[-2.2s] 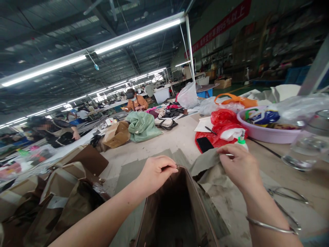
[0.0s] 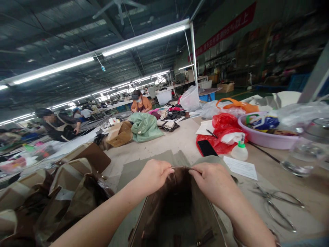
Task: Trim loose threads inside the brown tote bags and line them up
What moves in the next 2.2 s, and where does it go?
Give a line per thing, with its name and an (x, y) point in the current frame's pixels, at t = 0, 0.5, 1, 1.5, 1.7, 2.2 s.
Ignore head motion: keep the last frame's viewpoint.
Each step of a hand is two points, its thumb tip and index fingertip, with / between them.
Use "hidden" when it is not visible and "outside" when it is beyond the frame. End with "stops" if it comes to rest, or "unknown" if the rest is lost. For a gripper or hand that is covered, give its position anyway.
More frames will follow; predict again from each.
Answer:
brown tote bag: (176, 208) (175, 226) outside outside outside outside
left hand: (173, 170)/(168, 178) (163, 182)/(158, 177) outside/(124, 207) outside outside (113, 242)/(120, 242)
right hand: (191, 170)/(194, 180) (182, 173)/(190, 178) (207, 239)/(210, 187) outside outside outside

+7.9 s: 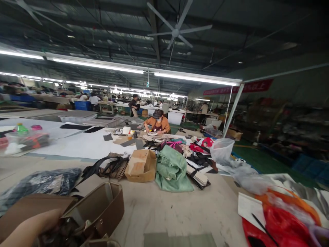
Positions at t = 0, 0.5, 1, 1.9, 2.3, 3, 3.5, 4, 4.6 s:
brown tote bag: hidden (110, 183) (185, 168) hidden outside outside outside outside outside

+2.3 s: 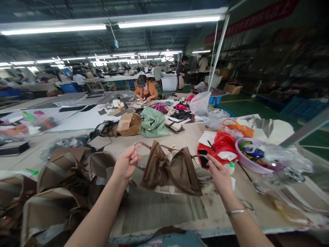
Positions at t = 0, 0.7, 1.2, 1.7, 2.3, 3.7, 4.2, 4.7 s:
brown tote bag: (171, 172) (165, 182) (164, 177) (160, 178) (163, 179) (158, 176) stops
left hand: (135, 148)/(140, 146) (144, 197)/(147, 191) (153, 187)/(151, 176) (147, 182)/(149, 177) (148, 180)/(149, 179) (142, 176)/(142, 169) (143, 175)/(144, 172) (144, 175)/(146, 174)
right hand: (209, 162)/(207, 156) (184, 204)/(181, 206) (159, 176)/(157, 174) (155, 180)/(158, 179) (153, 171)/(157, 171) (148, 166)/(152, 167) stops

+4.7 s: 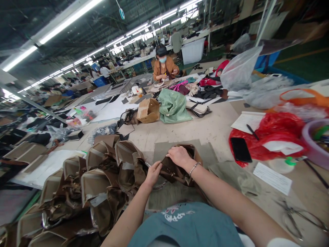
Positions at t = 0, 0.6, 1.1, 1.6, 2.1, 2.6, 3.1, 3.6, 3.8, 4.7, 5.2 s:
left hand: (162, 164)/(164, 162) (165, 165)/(165, 168) (165, 162)/(165, 166) (166, 161)/(165, 166) (166, 162)/(165, 168) (169, 165)/(167, 166) (171, 155)/(170, 160) (170, 155)/(168, 161) (171, 155)/(169, 161) (171, 156)/(170, 161) (178, 152)/(177, 151)
right hand: (167, 155)/(171, 155) (168, 155)/(172, 155) (172, 159)/(176, 155) (175, 152)/(178, 151) (174, 151)/(175, 148) (174, 150)/(176, 149) (175, 151)/(177, 149) (181, 148)/(179, 144) (180, 146)/(179, 144) (179, 146)/(181, 147) (180, 146)/(182, 147)

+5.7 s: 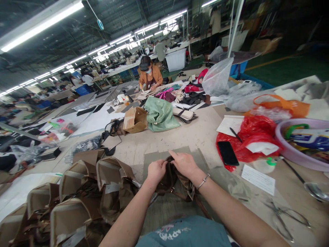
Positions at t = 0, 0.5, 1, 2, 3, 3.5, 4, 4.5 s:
brown tote bag: (174, 181) (175, 180) (175, 180) (175, 179) (177, 177) (176, 178) (173, 196) (175, 202)
left hand: (166, 162)/(164, 167) (168, 163)/(166, 168) (167, 163)/(167, 161) (168, 161)/(170, 159) (171, 161)/(170, 158) (169, 157)/(167, 161) (153, 183)/(153, 191) (155, 182)/(155, 189)
right hand: (173, 162)/(170, 151) (173, 157)/(174, 158) (172, 157)/(174, 158) (173, 156)/(175, 158) (195, 180)/(199, 163) (189, 194)/(196, 171) (192, 201)/(189, 177) (190, 198)/(190, 180)

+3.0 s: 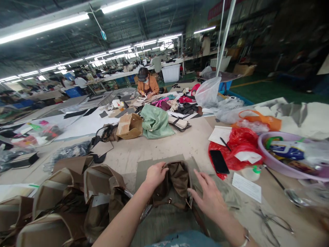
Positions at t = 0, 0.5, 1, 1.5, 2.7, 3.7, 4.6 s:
brown tote bag: (172, 185) (172, 186) (169, 206) (171, 213) outside outside outside
left hand: (167, 169)/(166, 166) (165, 165)/(163, 169) (148, 192)/(147, 201) (150, 191)/(150, 199) outside/(177, 233) (174, 221)/(169, 226) (172, 221)/(168, 224)
right hand: (191, 188)/(194, 171) (185, 203)/(192, 179) (188, 211)/(185, 185) (186, 208)/(186, 188) (191, 243)/(193, 219) (186, 229)/(181, 225) (178, 227)/(176, 212)

